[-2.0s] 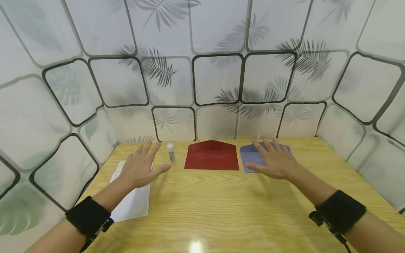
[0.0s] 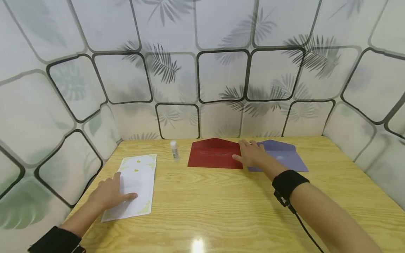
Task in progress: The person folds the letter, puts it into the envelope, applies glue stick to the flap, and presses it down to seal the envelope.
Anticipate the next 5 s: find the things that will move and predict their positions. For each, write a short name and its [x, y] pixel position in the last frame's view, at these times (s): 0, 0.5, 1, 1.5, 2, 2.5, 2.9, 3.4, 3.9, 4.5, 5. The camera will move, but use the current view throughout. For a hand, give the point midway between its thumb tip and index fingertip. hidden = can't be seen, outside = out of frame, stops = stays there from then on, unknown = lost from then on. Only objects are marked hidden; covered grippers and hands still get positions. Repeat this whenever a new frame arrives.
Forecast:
white letter paper with gold corners: [132, 186] [131, 190] [130, 190] [130, 189] [132, 190] [134, 191] [135, 189] [134, 185] [138, 183] [155, 188] [179, 193]
red envelope: [215, 154] [215, 154] [214, 154] [211, 157] [212, 157] [214, 158] [216, 163] [218, 170] [222, 175] [224, 194] [223, 206]
left hand: [128, 184] [127, 185] [127, 185] [125, 185] [124, 185] [121, 181] [121, 177] [119, 175] [124, 174] [142, 175] [165, 178]
right hand: [235, 148] [233, 147] [233, 147] [232, 152] [233, 155] [235, 159] [240, 166] [243, 174] [247, 183] [250, 208] [246, 227]

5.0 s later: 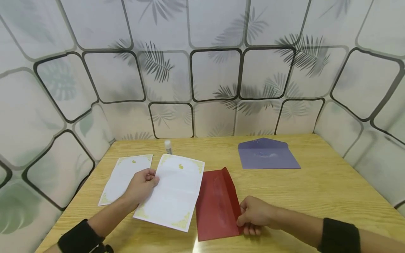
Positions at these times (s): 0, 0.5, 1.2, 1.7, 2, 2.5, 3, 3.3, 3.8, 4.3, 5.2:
white letter paper with gold corners: [173, 192] [182, 190] [184, 184] [196, 181] [200, 181] [202, 181] [205, 180] [205, 183] [206, 185] [208, 195] [211, 203]
red envelope: [218, 204] [219, 206] [218, 229] stops
left hand: [159, 177] [167, 177] [168, 173] [179, 171] [181, 170] [179, 166] [180, 172] [184, 176] [187, 184] [192, 185] [198, 194]
right hand: [240, 223] [239, 229] [229, 187] [216, 182] [215, 180] [218, 179] [220, 176] [219, 179] [220, 181] [218, 182] [213, 186]

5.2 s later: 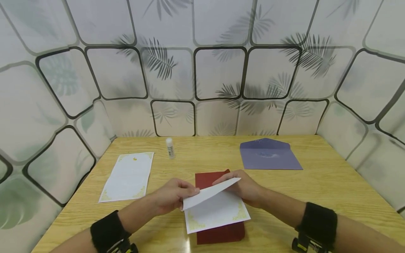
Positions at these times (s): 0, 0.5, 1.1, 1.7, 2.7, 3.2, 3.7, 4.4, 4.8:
white letter paper with gold corners: [213, 204] [212, 209] [209, 213] [201, 214] [203, 217] [210, 220] [206, 215] [203, 211] [214, 208]
left hand: [200, 194] [203, 196] [206, 196] [199, 197] [201, 200] [207, 197] [203, 194] [197, 190] [188, 191]
right hand: [215, 186] [213, 190] [212, 194] [217, 189] [215, 191] [211, 194] [216, 191] [224, 187] [234, 185]

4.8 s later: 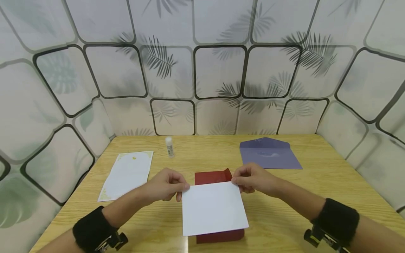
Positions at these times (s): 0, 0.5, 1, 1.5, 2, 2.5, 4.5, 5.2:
white letter paper with gold corners: [213, 207] [216, 218] [215, 222] [214, 214] [209, 178] [216, 174] [231, 162] [232, 162]
red envelope: [213, 177] [213, 177] [213, 177] [213, 177] [213, 177] [213, 177] hidden [218, 197]
left hand: [187, 191] [197, 204] [212, 212] [209, 206] [203, 174] [207, 172] unknown
right hand: [234, 185] [234, 189] [226, 190] [223, 179] [229, 166] [228, 172] [241, 163] [242, 163]

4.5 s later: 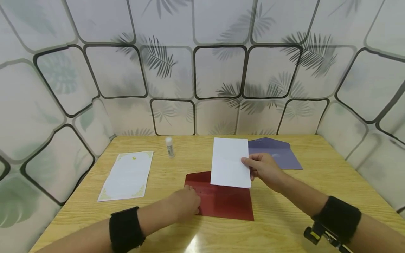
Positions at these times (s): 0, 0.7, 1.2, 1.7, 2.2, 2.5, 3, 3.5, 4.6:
white letter paper with gold corners: [230, 162] [231, 163] [232, 162] [233, 159] [235, 158] [233, 165] [231, 170] [229, 176] [228, 190]
red envelope: hidden [217, 197] [217, 197] [217, 198] [218, 202] [218, 204] stops
right hand: [241, 163] [242, 163] [242, 163] [243, 160] [245, 160] [244, 165] [241, 169] [239, 175] [229, 184]

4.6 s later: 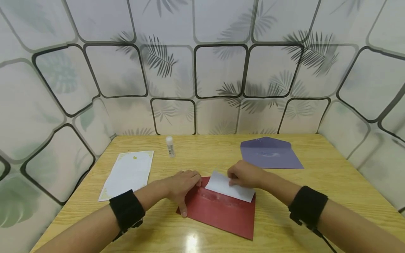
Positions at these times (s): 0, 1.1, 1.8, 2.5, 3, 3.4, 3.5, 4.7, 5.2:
white letter paper with gold corners: [228, 190] [226, 194] [226, 194] [225, 202] [226, 204] stops
glue stick: [170, 146] [170, 146] [170, 146] [170, 146] [170, 146] hidden hidden [198, 156] [214, 171]
left hand: [194, 201] [194, 201] [195, 201] [194, 195] [195, 185] [180, 143] [178, 141] [195, 155] [213, 171]
right hand: [230, 184] [221, 191] [221, 185] [223, 183] [227, 186] [235, 190] [236, 191] [229, 167] [213, 173]

